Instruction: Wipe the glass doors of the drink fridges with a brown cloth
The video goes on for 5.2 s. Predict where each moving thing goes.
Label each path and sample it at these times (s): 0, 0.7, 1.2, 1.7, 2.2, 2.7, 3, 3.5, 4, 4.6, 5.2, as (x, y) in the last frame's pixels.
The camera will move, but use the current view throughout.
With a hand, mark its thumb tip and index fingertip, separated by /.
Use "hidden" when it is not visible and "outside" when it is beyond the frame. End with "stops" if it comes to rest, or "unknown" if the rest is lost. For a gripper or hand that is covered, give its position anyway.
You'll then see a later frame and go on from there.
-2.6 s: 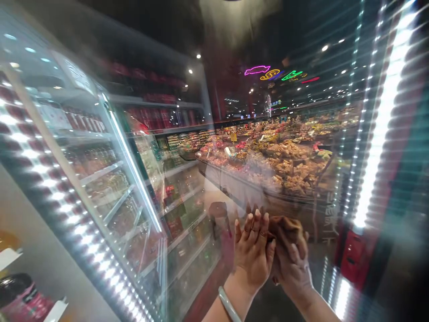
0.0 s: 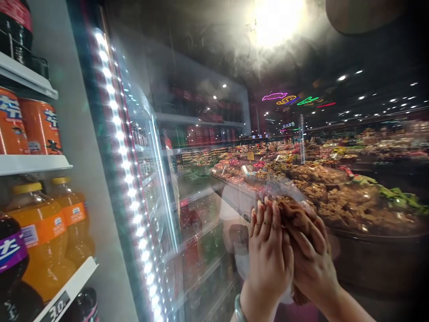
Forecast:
brown cloth: (298, 231) (275, 200) (259, 180) (222, 170) (195, 163) (197, 159) (212, 145) (252, 102) (269, 80) (306, 52) (396, 77)
left hand: (277, 237)/(274, 208) (240, 225)/(233, 199) (211, 200)/(202, 179) (199, 194)/(194, 173) (168, 183)/(164, 164) unknown

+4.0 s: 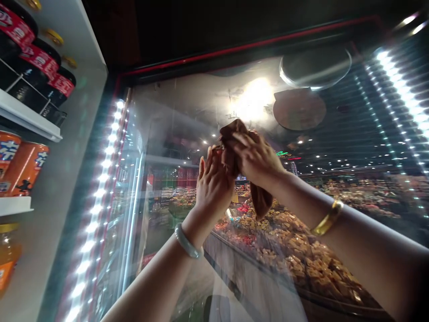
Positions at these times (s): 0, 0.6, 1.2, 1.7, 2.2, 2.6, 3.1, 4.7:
brown cloth: (241, 154) (262, 142) (315, 164) (335, 152) (390, 136) outside outside outside
red-framed glass fridge door: (231, 268) (231, 268) (231, 268) (231, 268) (231, 268) (302, 299) (337, 290) (379, 319)
left hand: (227, 171)/(226, 149) (249, 149)/(245, 129) (302, 174)/(298, 148) (324, 171)/(318, 143) (385, 173)/(365, 145) (428, 142)/(406, 116) outside outside
right hand: (239, 156)/(227, 143) (257, 142)/(246, 131) (310, 162)/(300, 145) (333, 161)/(322, 145) unknown

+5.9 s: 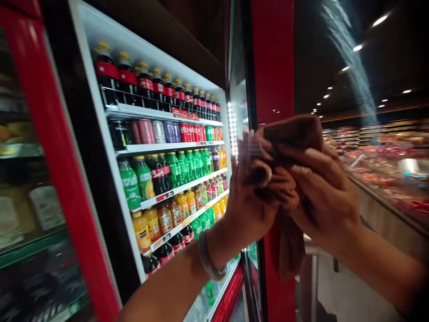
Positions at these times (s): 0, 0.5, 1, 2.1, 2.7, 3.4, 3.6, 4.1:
brown cloth: (290, 170) (218, 209) (169, 236) (139, 212) (144, 210) (169, 191) (169, 189) (169, 187)
red-framed glass fridge door: (258, 219) (225, 209) (200, 202) (189, 197) (187, 191) (194, 185) stops

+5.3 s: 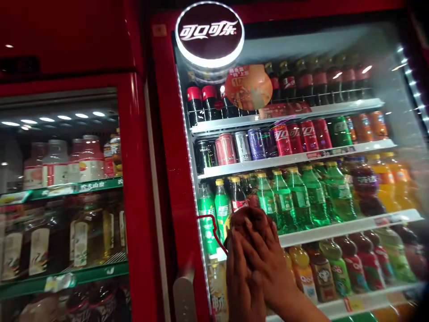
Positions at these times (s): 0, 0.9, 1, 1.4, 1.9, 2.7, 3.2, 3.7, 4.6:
brown cloth: (247, 225) (238, 205) (237, 195) (242, 195) (236, 175) (239, 139) (251, 138) (294, 124) (272, 126)
left hand: (252, 270)/(234, 240) (238, 216)/(220, 194) (240, 207)/(220, 185) (238, 207)/(228, 181) (236, 188)/(215, 164) (244, 154)/(228, 124) (260, 154)/(243, 124) (297, 144)/(272, 115) (260, 141)/(242, 115)
right hand: (245, 255)/(236, 231) (237, 219)/(224, 203) (236, 211)/(223, 194) (233, 210)/(223, 190) (228, 186)/(221, 172) (231, 157)/(226, 144) (244, 156)/(239, 142) (281, 144)/(273, 129) (265, 141)/(256, 127)

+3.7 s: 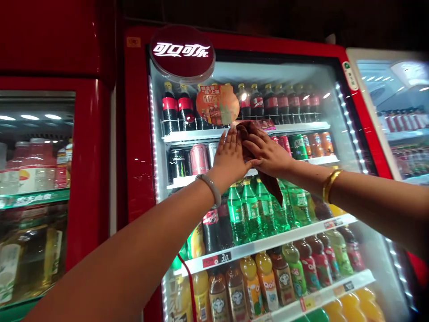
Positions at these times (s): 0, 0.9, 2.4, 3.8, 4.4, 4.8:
brown cloth: (253, 143) (235, 143) (222, 132) (264, 130) (292, 124) (291, 120)
left hand: (256, 160)/(236, 133) (224, 156)/(209, 131) (220, 150)/(209, 123) (267, 140)/(247, 121) (282, 131)/(269, 110) (283, 135)/(273, 113)
right hand: (242, 160)/(236, 146) (229, 156)/(221, 143) (215, 142)/(210, 130) (258, 140)/(251, 130) (283, 134)/(279, 124) (283, 132)/(277, 122)

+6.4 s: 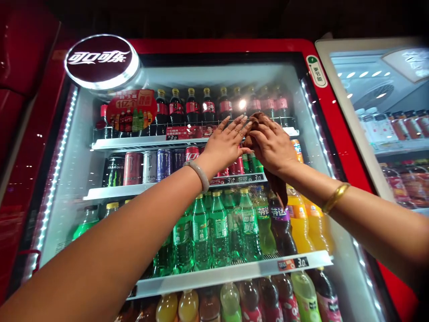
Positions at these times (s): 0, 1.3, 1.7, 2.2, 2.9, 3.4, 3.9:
brown cloth: (261, 136) (312, 141) (319, 140) (309, 152) (305, 154) (318, 160) (322, 171)
left hand: (254, 147)/(251, 122) (288, 151)/(284, 126) (289, 157)/(290, 130) (291, 160)/(283, 134) (301, 177)/(285, 147) (303, 183)/(285, 152) (304, 187)/(284, 156)
right hand: (255, 142)/(250, 133) (298, 144)/(297, 133) (307, 147)/(304, 136) (298, 157)/(296, 145) (298, 166)/(294, 152) (306, 171)/(307, 155) (305, 178)/(306, 162)

